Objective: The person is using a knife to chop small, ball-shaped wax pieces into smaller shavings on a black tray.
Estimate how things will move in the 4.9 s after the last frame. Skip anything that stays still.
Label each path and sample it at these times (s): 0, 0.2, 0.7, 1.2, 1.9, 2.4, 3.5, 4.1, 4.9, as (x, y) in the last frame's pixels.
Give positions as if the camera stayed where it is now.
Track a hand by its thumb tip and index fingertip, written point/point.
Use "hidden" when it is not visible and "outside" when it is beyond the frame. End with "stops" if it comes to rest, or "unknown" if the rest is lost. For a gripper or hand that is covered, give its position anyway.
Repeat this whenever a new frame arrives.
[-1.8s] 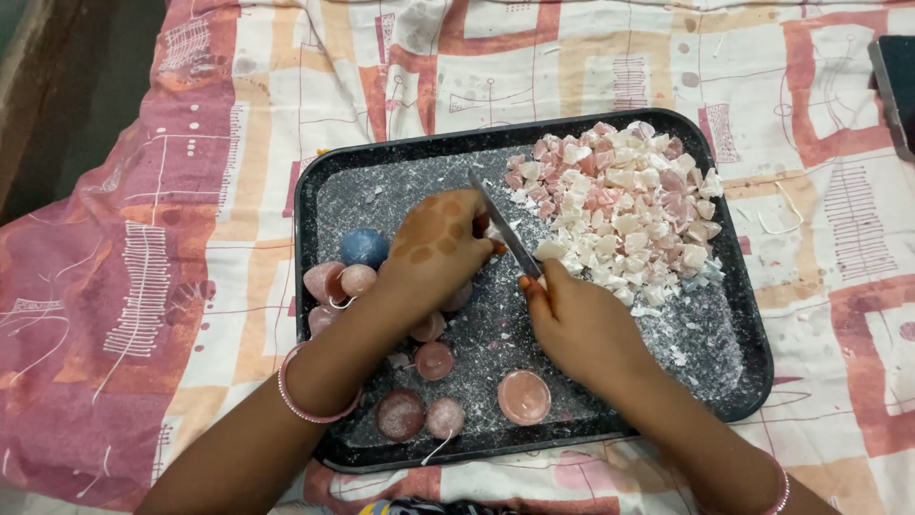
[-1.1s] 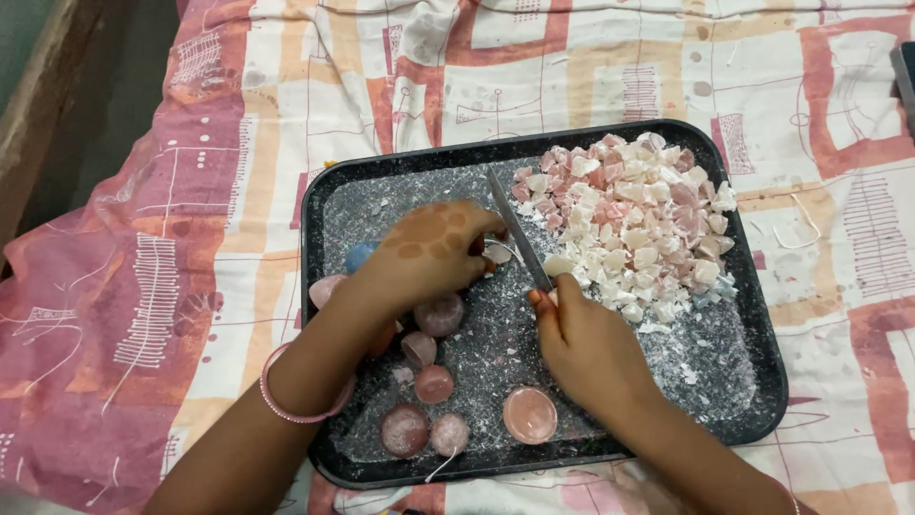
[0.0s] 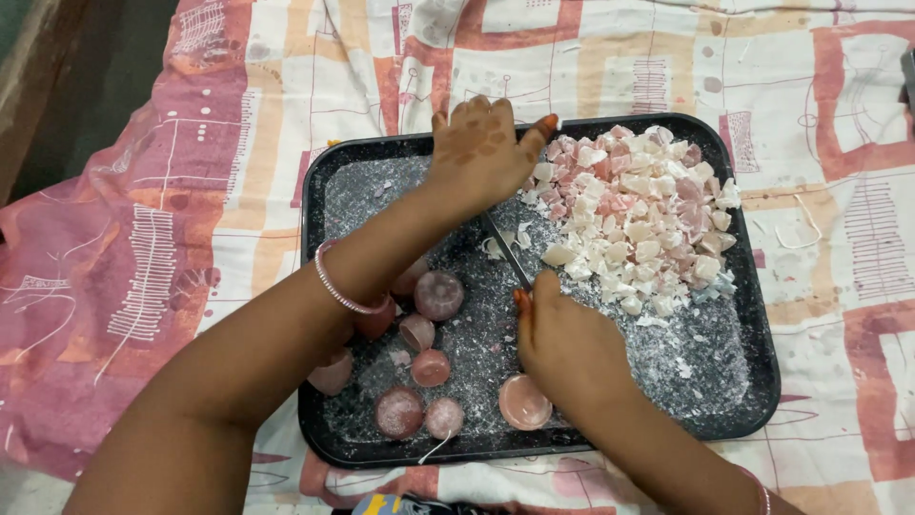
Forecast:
kitchen knife: (518, 269) (518, 266) (521, 266) (522, 261) (522, 262) (521, 263) (586, 219) (608, 203) (600, 214)
left hand: (552, 119)/(503, 122) (572, 140)/(508, 123) (579, 144)/(506, 110) (580, 145)/(506, 120) (585, 143)/(508, 131) (577, 140)/(509, 128) (536, 167)/(535, 137) (575, 239)/(565, 186) (576, 214)/(562, 181)
right hand: (521, 299)/(545, 305) (524, 298)/(547, 307) (523, 299)/(548, 307) (531, 302)/(551, 307) (524, 295)/(549, 304) (522, 292)/(546, 300) (586, 236)/(593, 267) (617, 218)/(608, 251) (602, 235)/(598, 259)

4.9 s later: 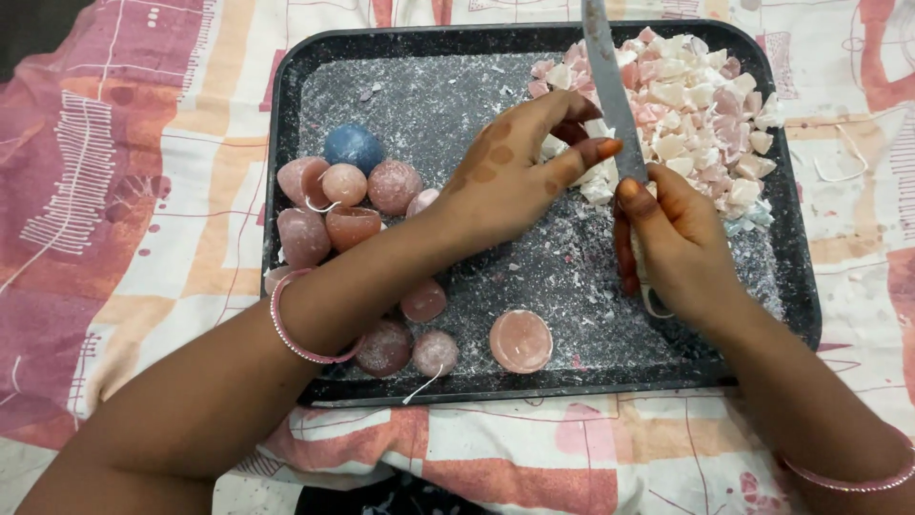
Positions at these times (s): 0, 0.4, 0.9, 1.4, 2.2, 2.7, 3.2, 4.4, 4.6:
kitchen knife: (629, 160) (679, 141) (703, 122) (685, 124) (653, 127) (530, 219) (586, 182) (579, 188) (575, 189)
whitish wax chunk: hidden hidden (577, 159) (569, 165) (533, 53) (462, 37) (468, 38) (540, 159) (540, 161)
left hand: (611, 150)/(592, 120) (577, 181)/(579, 125) (552, 179)/(567, 140) (571, 169)/(569, 139) (548, 69)/(523, 35) (478, 37)/(458, 21) (483, 39)/(464, 22) (542, 169)/(528, 142) (540, 168)/(529, 145)
right hand: (631, 182)/(620, 213) (668, 166)/(650, 190) (689, 157)/(666, 180) (670, 161)/(650, 181) (643, 183)/(682, 145) (556, 260)/(559, 221) (599, 223)/(618, 197) (587, 226)/(606, 199) (580, 228)/(599, 200)

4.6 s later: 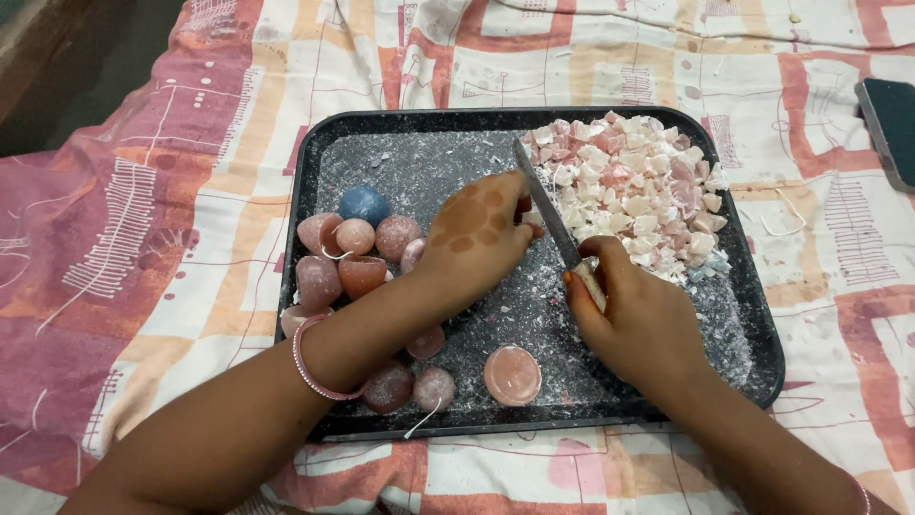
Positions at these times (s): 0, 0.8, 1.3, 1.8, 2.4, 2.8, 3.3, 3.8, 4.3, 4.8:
kitchen knife: (563, 243) (593, 224) (576, 226) (580, 223) (567, 230) (572, 233) (566, 237) stops
left hand: (532, 225)/(522, 206) (542, 243)/(528, 200) (543, 231)/(527, 208) (550, 247)/(518, 197) (545, 231)/(524, 207) (535, 224)/(524, 194) (547, 236)/(520, 215) stops
right hand: (569, 277)/(585, 253) (595, 257)/(612, 227) (584, 271)/(593, 229) (589, 258)/(602, 230) (581, 267)/(591, 240) (584, 267)/(592, 240) (582, 271)/(589, 242) (579, 273)/(586, 243) (584, 274)/(592, 249) (581, 275)/(593, 256)

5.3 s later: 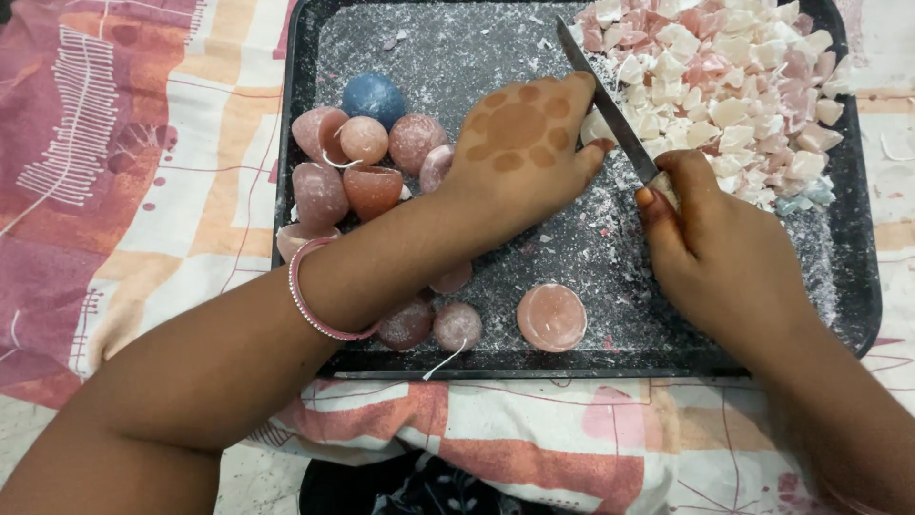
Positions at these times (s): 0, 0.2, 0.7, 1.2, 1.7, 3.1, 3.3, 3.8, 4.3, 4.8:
kitchen knife: (636, 153) (635, 156) (637, 156) (634, 163) (638, 160) (613, 164) (615, 166) (610, 165) (600, 164) (601, 166)
whitish wax chunk: (596, 127) (594, 129) (595, 130) (596, 139) (598, 135) (603, 148) stops
left hand: (605, 143)/(577, 112) (604, 140)/(572, 84) (606, 144)/(578, 102) (598, 160)/(579, 124) (604, 151)/(583, 115) outside outside (715, 11)/outside (711, 15)/(612, 4) (710, 9)/(617, 2)
right hand: (647, 196)/(667, 171) (644, 197)/(665, 174) (644, 199)/(665, 178) (645, 209)/(664, 189) (645, 205)/(666, 184) (633, 207)/(658, 203) (635, 207)/(656, 212) (626, 208)/(649, 215) (618, 221)/(639, 222) (615, 216)/(638, 219)

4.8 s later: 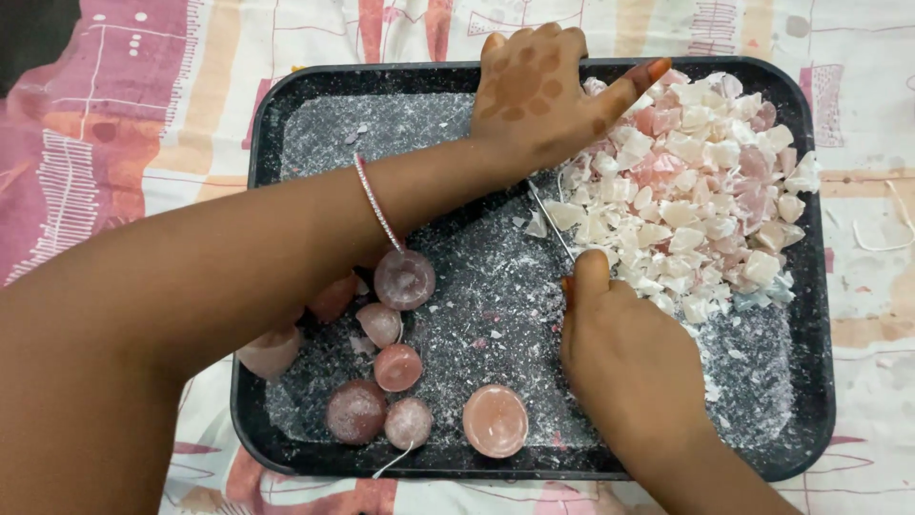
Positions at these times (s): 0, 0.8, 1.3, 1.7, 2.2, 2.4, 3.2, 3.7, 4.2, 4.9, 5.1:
kitchen knife: (558, 236) (593, 228) (558, 275) (578, 262) (576, 251) (594, 251) (605, 254) (608, 227) (606, 237) (597, 254) (596, 256)
left hand: (661, 79)/(577, 63) (663, 14)/(664, 3) (653, 18)/outside (659, 28)/(663, 9) (658, 35)/(677, 16) (665, 35)/(654, 15) (665, 28)/(658, 15) (663, 70)/(594, 44) (694, 70)/(587, 42) (682, 93)/(585, 72) (680, 94)/(584, 75)
right hand: (569, 291)/(596, 292) (601, 286)/(636, 283) (570, 325)/(600, 311) (587, 313)/(617, 297) (588, 304)/(616, 289) (600, 300)/(631, 286) (621, 303)/(652, 287) (623, 298)/(654, 291) (625, 296)/(657, 302) (618, 308)/(643, 305) (616, 311)/(641, 308)

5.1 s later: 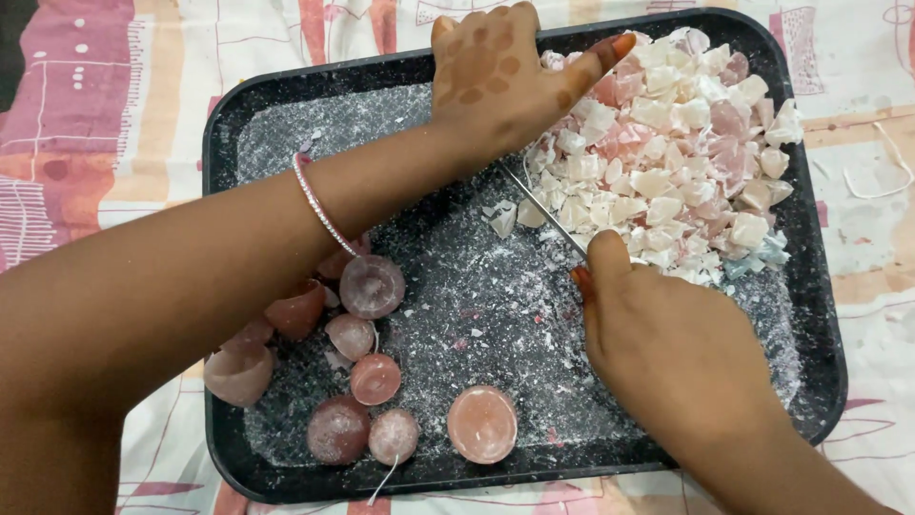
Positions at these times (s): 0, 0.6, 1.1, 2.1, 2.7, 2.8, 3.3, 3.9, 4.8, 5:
kitchen knife: (562, 230) (560, 226) (555, 244) (560, 237) (547, 249) (548, 248) (541, 247) (589, 218) (593, 197) (601, 203)
left hand: (625, 55)/(533, 49) (622, 60)/(529, 48) (609, 42)/(589, 43) (571, 70)/(482, 28) (564, 95)/outside (573, 91)/outside (528, 42)/outside (356, 80)/(322, 60) (281, 7)/(321, 53) outside/(314, 31)
right hand: (584, 283)/(610, 277) (579, 276)/(616, 276) (575, 281)/(607, 278) (581, 283)/(611, 283) (564, 293)/(594, 293) (563, 293)/(593, 293) (556, 292)/(592, 293) (601, 267)/(638, 275) (598, 246)/(636, 273) (608, 245)/(652, 275)

